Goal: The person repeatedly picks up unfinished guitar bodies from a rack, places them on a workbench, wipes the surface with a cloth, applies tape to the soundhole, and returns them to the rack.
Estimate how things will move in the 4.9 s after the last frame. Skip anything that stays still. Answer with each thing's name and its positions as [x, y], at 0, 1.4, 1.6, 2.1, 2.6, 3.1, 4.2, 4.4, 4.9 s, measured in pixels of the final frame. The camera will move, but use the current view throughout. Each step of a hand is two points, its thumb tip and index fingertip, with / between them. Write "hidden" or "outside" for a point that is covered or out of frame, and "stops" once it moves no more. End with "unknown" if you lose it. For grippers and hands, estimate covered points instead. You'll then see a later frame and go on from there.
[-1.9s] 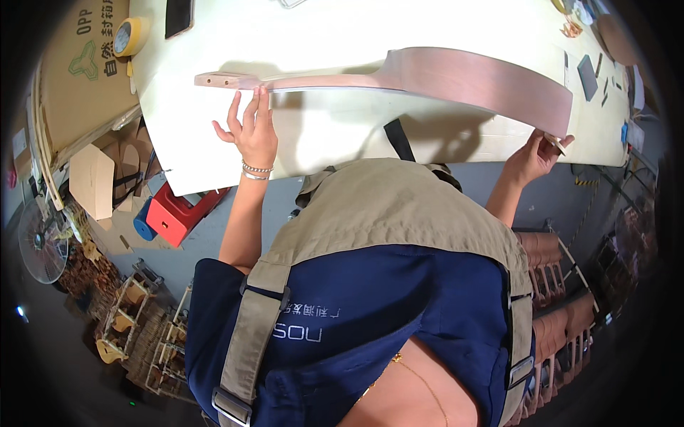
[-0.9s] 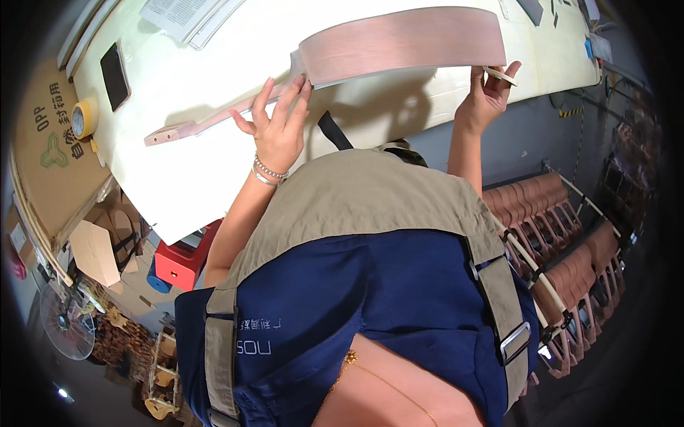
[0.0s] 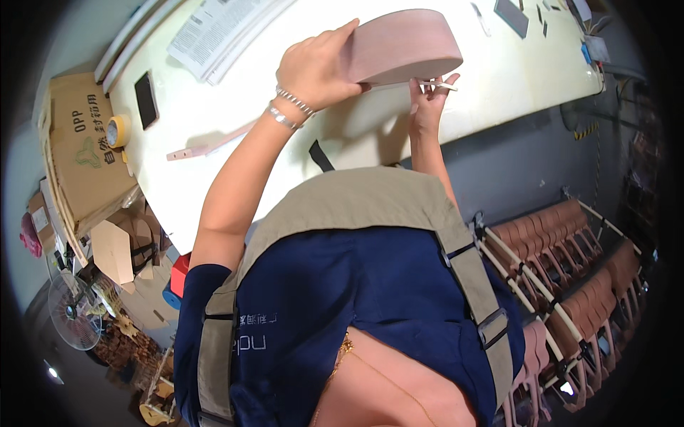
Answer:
unfinished small guitar with taped fretboard: [366, 53] [106, 179] [99, 184] [103, 179] [109, 182] [109, 191] [222, 139] [246, 130] [246, 129]
narrow white masking tape roll: [440, 84] [269, 31] [267, 28] outside outside outside [297, 116] [307, 110] [321, 117]
left hand: [362, 84]/[356, 23] [148, 192]/[136, 201] [145, 194]/[135, 214] [149, 196]/[143, 198] [157, 195]/[155, 199] [159, 205]/[150, 197] [242, 175]/[226, 168] [258, 162]/[250, 152] [250, 165]/[245, 154]
right hand: [410, 80]/[458, 75] [201, 116]/outside [197, 118]/outside unknown

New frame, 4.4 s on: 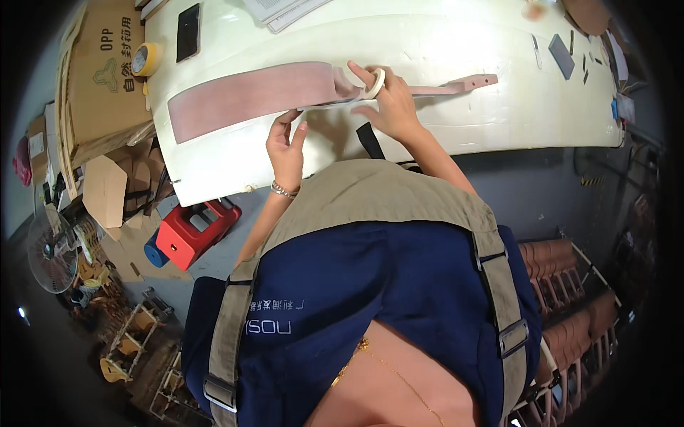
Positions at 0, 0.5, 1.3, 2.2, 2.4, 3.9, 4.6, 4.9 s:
unfinished small guitar with taped fretboard: [301, 85] [303, 84] [301, 87] [308, 87] [308, 84] [298, 73] [260, 110] [260, 116]
narrow white masking tape roll: [374, 83] [389, 92] [496, 102] [491, 97] [491, 98] [479, 124] [507, 110] [507, 110]
left hand: [304, 123]/[296, 111] [294, 124]/[290, 112] [286, 124]/[291, 114] [328, 127]/[341, 97] [338, 126]/[356, 96] [438, 89]/[429, 87] [351, 107]/[346, 88] [268, 130]/[252, 97]
right hand: [358, 105]/[355, 66] [367, 92]/[371, 69] [478, 94]/[500, 84] [470, 90]/[494, 78] [469, 90]/[493, 79] [467, 110]/[477, 108] [407, 115]/[415, 82] [412, 110]/[420, 81]

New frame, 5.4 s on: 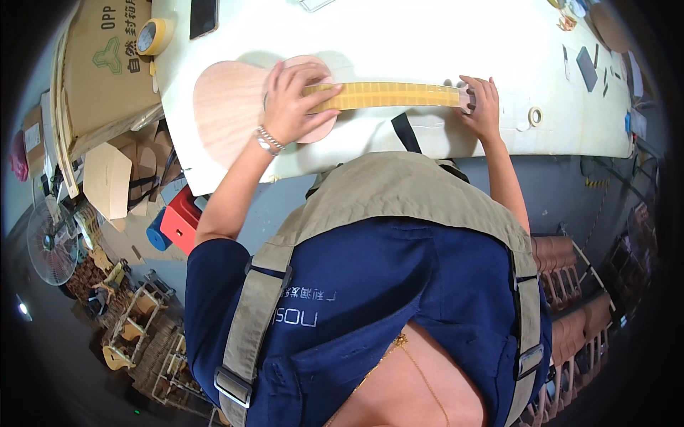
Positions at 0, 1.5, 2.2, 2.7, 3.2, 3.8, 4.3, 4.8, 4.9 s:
unfinished small guitar with taped fretboard: [286, 102] [285, 99] [265, 105] [260, 104] [268, 105] [269, 102] [294, 78] [379, 92] [416, 115]
left hand: [332, 114]/[334, 87] [344, 108]/[345, 82] [436, 105]/[435, 86] [429, 82]/[421, 67] [447, 105]/[446, 87] [337, 111]/[332, 87] [202, 104]/[193, 102] [302, 85]/[320, 66] [343, 100]/[362, 81]
right hand: [457, 108]/[462, 78] [455, 99]/[460, 75] [448, 98]/[453, 77] [444, 99]/[450, 78] [448, 99]/[454, 77] [451, 98]/[455, 75] [396, 95]/[373, 95] [529, 279]/[519, 241] [530, 322]/[533, 290]

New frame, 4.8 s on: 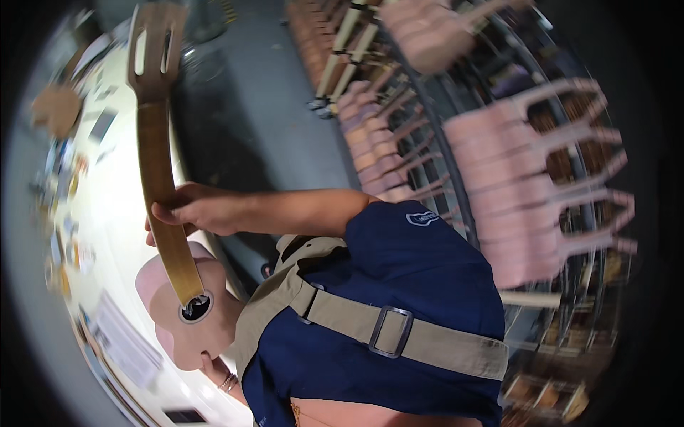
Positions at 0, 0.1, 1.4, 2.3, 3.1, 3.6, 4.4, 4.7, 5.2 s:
unfinished small guitar with taped fretboard: [192, 297] [191, 268] [482, 132] [503, 134] hidden hidden hidden hidden hidden
unfinished small guitar with taped fretboard: [440, 41] [440, 41] [440, 41] [443, 39] [181, 216] [207, 359] [198, 367] stops
stack of newspapers: [126, 342] [126, 342] [126, 342] [126, 342] [126, 342] [126, 342] [91, 336] [90, 361] [91, 350]
left hand: [202, 355]/[192, 342] [198, 330]/[187, 314] [295, 160]/[275, 140] [279, 195]/[256, 185] [180, 319]/[179, 306] [166, 369]/[162, 373] [116, 366]/[118, 368] [141, 416]/[145, 419] [152, 379]/[144, 395]
right hand: [153, 207]/[150, 229] [179, 158]/[168, 175] [522, 78]/[544, 78] [459, 14]/[473, 26] [200, 90]/[186, 110] [166, 272]/[183, 287] [138, 280]/[145, 284] [138, 316]/[132, 316] [134, 304]/[120, 306]

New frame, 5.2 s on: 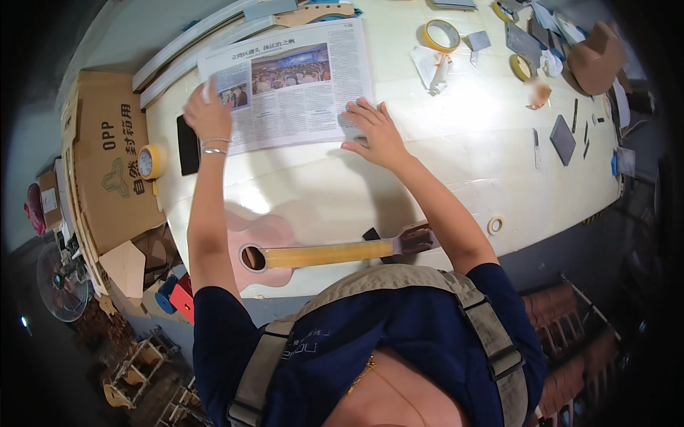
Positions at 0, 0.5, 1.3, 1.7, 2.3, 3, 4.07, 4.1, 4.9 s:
stack of newspapers: [286, 85] [325, 107] stops
single newspaper sheet: hidden [324, 69] [241, 96] [269, 105] [316, 191] [271, 273] [261, 242] [259, 242] [258, 255]
wide yellowish tape roll: [440, 35] [440, 35] [440, 35] [437, 32] [377, 53] [377, 53] hidden hidden hidden
left hand: [240, 105]/[217, 86] [305, 103]/[297, 102] [246, 122]/[249, 124] [281, 117]/[286, 122] [293, 220]/[304, 199] [272, 280]/[265, 268] [253, 231]/[246, 207] [254, 234]/[247, 212] [260, 254]/[256, 245]
right hand: [349, 138]/[351, 110] [353, 128]/[357, 109] [372, 99]/[370, 92] [424, 43]/[426, 39] [339, 176]/[332, 171] [333, 261]/[332, 255] [347, 214]/[351, 211] [347, 215]/[351, 212] [370, 228]/[367, 227]

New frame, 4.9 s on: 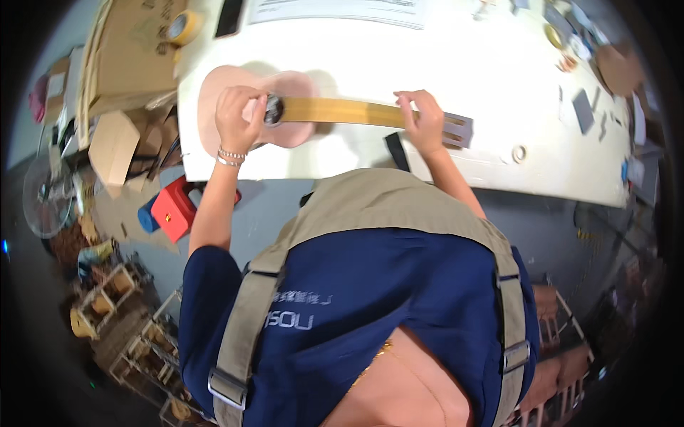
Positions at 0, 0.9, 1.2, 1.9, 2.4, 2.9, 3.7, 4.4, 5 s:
unfinished small guitar with taped fretboard: [282, 109] [408, 75] [440, 79] [446, 86] [446, 86] [446, 90] [441, 91] [437, 89] [436, 87]
narrow white masking tape roll: [519, 154] [535, 177] [508, 165] [490, 147] [573, 153] [570, 153] [564, 151] [559, 148] [551, 145]
left hand: [277, 108]/[275, 98] [311, 80]/[321, 80] [376, 91]/[391, 112] [440, 138]/[437, 137] [293, 107]/[297, 108] [299, 107]/[302, 109] [305, 122]/[308, 104] [370, 121]/[393, 105] [394, 116]/[409, 112]
right hand: [401, 100]/[399, 100] [535, 179]/[536, 172] [492, 162]/[492, 144] [454, 135]/[470, 114] [563, 147]/[584, 143] [559, 145]/[579, 144] [548, 142]/[571, 142] [544, 137]/[567, 139] [534, 132]/[557, 138]

